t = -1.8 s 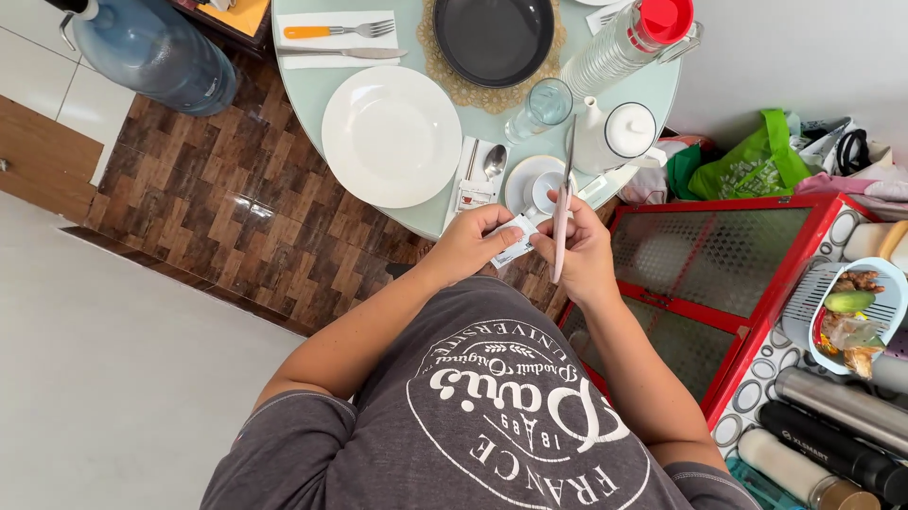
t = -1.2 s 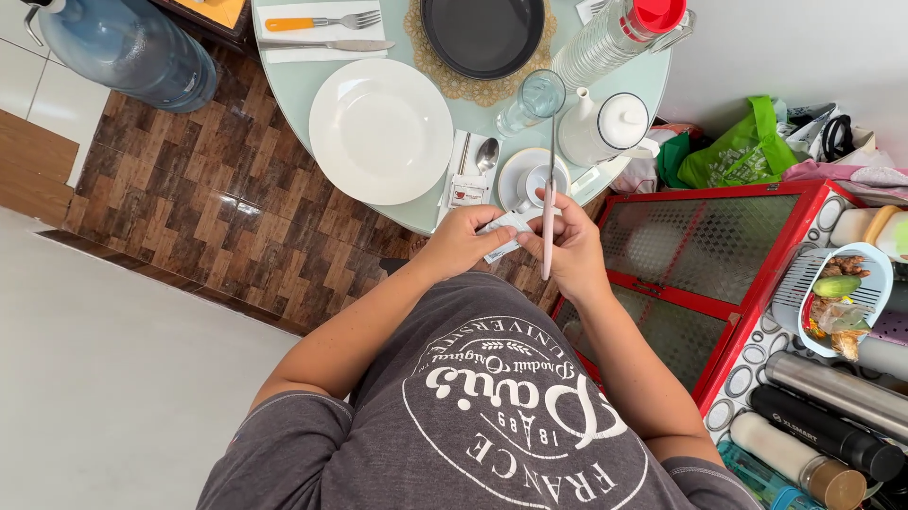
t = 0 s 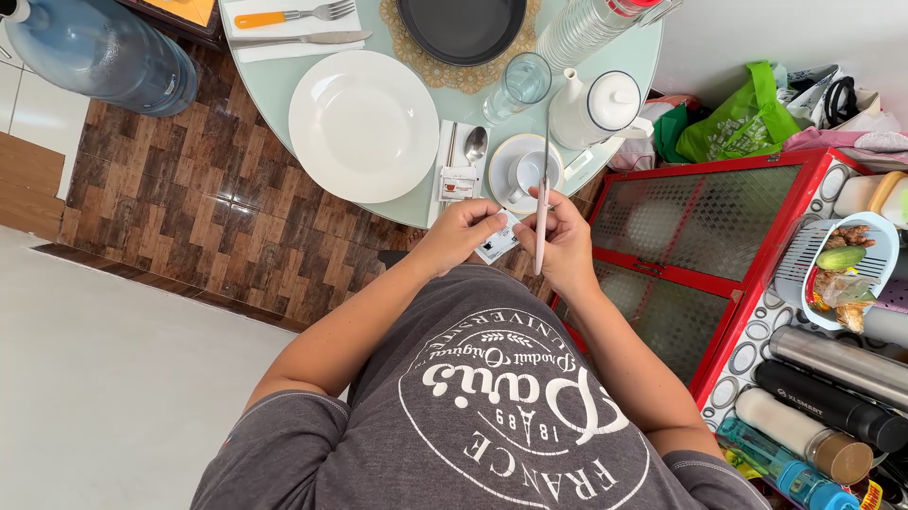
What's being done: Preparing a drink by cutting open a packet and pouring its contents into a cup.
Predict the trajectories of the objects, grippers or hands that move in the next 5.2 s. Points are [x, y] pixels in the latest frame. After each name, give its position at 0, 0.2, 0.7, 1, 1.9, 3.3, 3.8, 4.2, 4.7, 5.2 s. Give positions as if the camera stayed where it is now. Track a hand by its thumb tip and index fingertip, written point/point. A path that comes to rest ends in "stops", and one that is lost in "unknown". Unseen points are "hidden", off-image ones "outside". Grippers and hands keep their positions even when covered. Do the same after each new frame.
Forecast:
small white drink packet: [498, 238] [495, 234] [494, 246] [493, 245] [498, 240] [508, 236] [507, 242] [509, 235] [506, 224] [481, 201]
left hand: [504, 220]/[506, 229] [502, 218]/[502, 229] [504, 233]/[500, 236] [504, 233]/[500, 235] [503, 231]/[505, 233] [514, 227]/[505, 229] [516, 224]/[508, 229] [513, 225]/[509, 230] [506, 213]/[512, 214] [483, 191]/[488, 191]
right hand: [516, 229]/[528, 191] [513, 231]/[526, 191] [510, 238]/[522, 198] [509, 240]/[522, 199] [511, 234]/[524, 198] [522, 236]/[533, 193] [523, 236]/[535, 195] [521, 241]/[533, 196] [525, 224]/[542, 191] [523, 247]/[532, 208]

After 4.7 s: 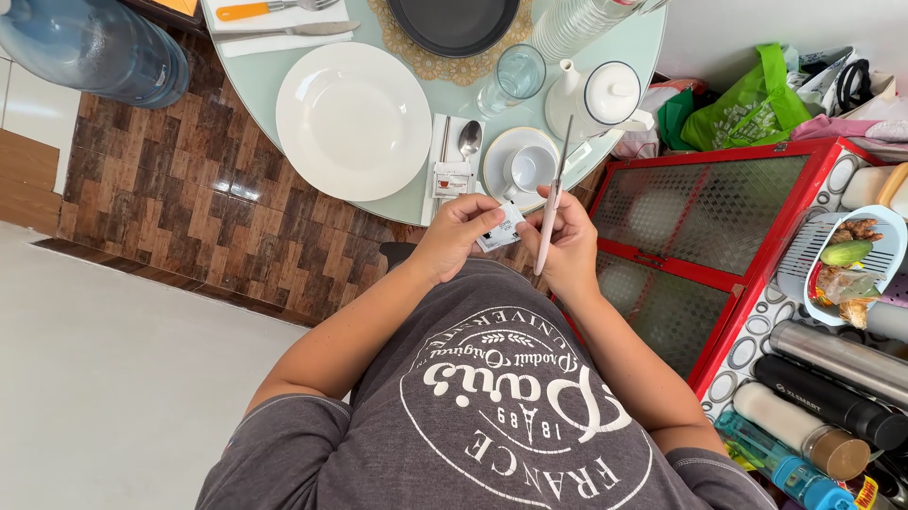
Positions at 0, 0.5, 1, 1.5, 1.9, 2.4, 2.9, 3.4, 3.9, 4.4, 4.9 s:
pink-handled scissors: [553, 198] [532, 213] [520, 235] [528, 231] [497, 209] [473, 222] [322, 270] [18, 314] outside outside outside
small white drink packet: [499, 225] [473, 201] [476, 196] [470, 202] [451, 244] [439, 272] [242, 292] outside outside outside outside
left hand: [499, 214]/[505, 214] [475, 191]/[481, 191] [482, 199]/[482, 182] [472, 202]/[479, 190] [452, 243]/[461, 238] [437, 270]/[444, 260] [231, 293]/[237, 279] outside outside outside outside
right hand: [518, 226]/[536, 191] [517, 247]/[526, 208] [507, 270]/[513, 224] [507, 264]/[517, 218] [469, 252]/[477, 206] [457, 268]/[453, 222] [340, 317]/[309, 261] [72, 350]/[3, 307] outside outside outside

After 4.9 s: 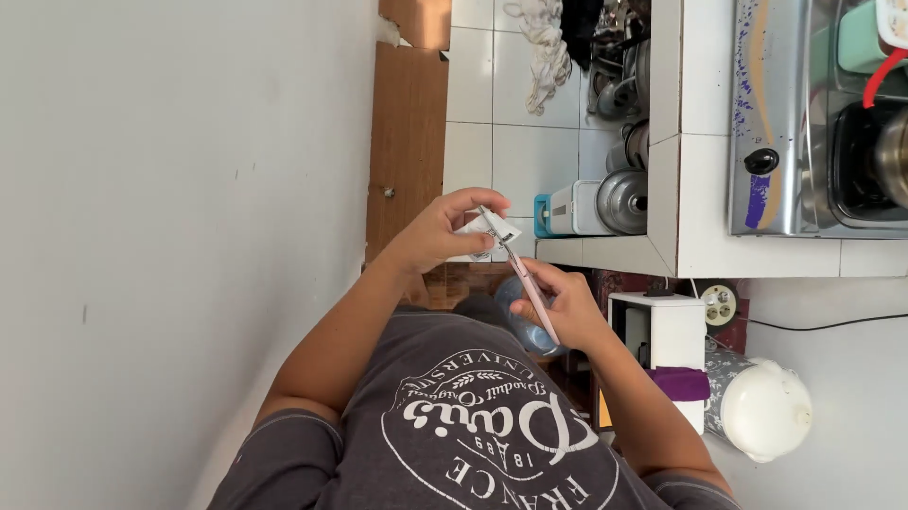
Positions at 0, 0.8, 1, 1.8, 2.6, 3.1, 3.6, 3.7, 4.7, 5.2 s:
pink-handled scissors: [515, 262] outside outside outside outside outside outside outside outside outside
small white drink packet: [488, 232] outside outside outside outside outside outside outside outside outside
left hand: [490, 247]/[502, 211] outside outside outside outside outside outside outside outside outside
right hand: [511, 313]/[514, 266] outside outside outside outside outside outside outside outside outside

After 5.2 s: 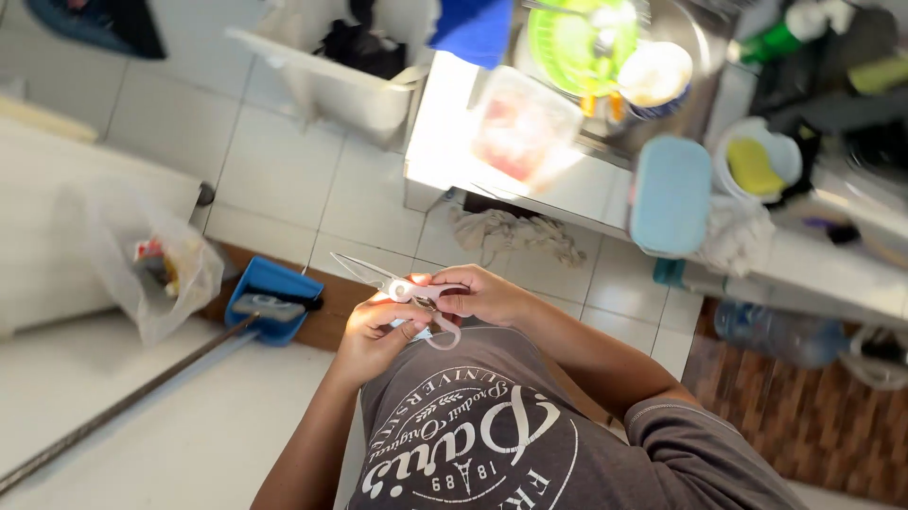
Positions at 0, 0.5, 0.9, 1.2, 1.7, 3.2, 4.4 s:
pink-handled scissors: [403, 290] [637, 292] [687, 300] [770, 302] [903, 384] outside outside
small white drink packet: [417, 324] [629, 328] [696, 343] [757, 331] [892, 410] hidden hidden
left hand: [423, 323]/[427, 318] [634, 318]/[639, 313] [703, 325]/[707, 324] [769, 324]/[773, 324] [901, 406]/[903, 407] outside outside
right hand: [439, 300]/[421, 289] [650, 313]/[637, 297] [690, 327]/[681, 315] [784, 345]/[799, 334] [862, 427]/[864, 424] [827, 279]/[828, 270] [837, 267]/[851, 252]

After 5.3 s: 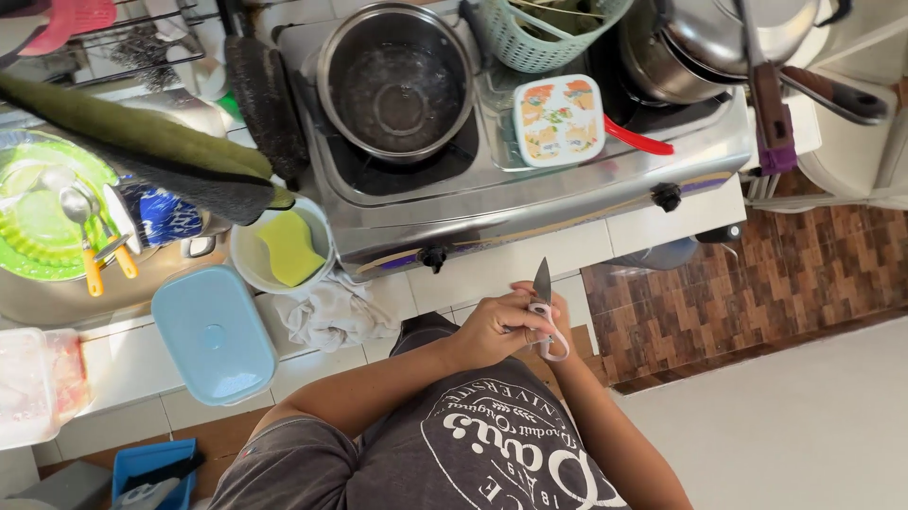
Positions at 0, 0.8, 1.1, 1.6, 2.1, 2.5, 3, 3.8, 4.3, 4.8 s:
pink-handled scissors: [542, 310] [813, 394] [892, 389] outside outside outside outside outside outside outside
small white drink packet: hidden [818, 416] [878, 406] outside outside outside outside outside outside outside
left hand: [548, 338]/[556, 331] [812, 415]/[822, 410] [892, 409]/[903, 404] outside outside outside outside outside outside outside
right hand: [520, 299]/[515, 291] [772, 422]/[775, 409] [856, 414]/[860, 407] outside outside outside outside outside outside outside

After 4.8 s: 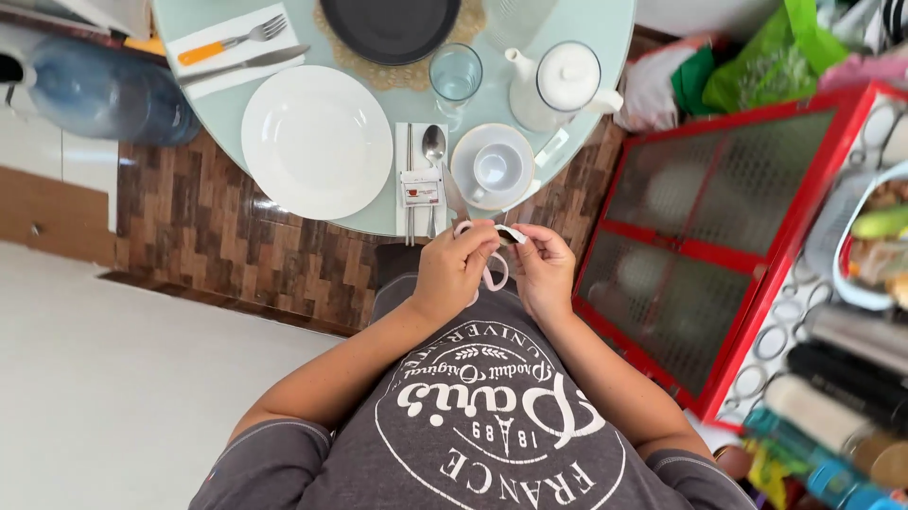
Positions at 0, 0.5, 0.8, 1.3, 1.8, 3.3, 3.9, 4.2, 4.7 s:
pink-handled scissors: [470, 231] [495, 237] [484, 219] [485, 201] [483, 211] [436, 216] [460, 205] [478, 205] [476, 195]
small white drink packet: [509, 234] [530, 224] [524, 214] [527, 202] [530, 193] [510, 171] stops
left hand: [495, 240]/[493, 234] [517, 236]/[513, 228] [508, 224]/[508, 218] [509, 212]/[509, 212] [501, 206]/[499, 199] [460, 217]/[461, 211] [478, 204]/[480, 195] [492, 202]/[495, 188] [498, 193]/[497, 181]
right hand: [524, 237]/[521, 227] [542, 224]/[539, 207] [546, 213]/[532, 203] [553, 198]/[542, 193] [554, 187]/[544, 184] [511, 180]/[506, 154] [506, 189]/[503, 156] stops

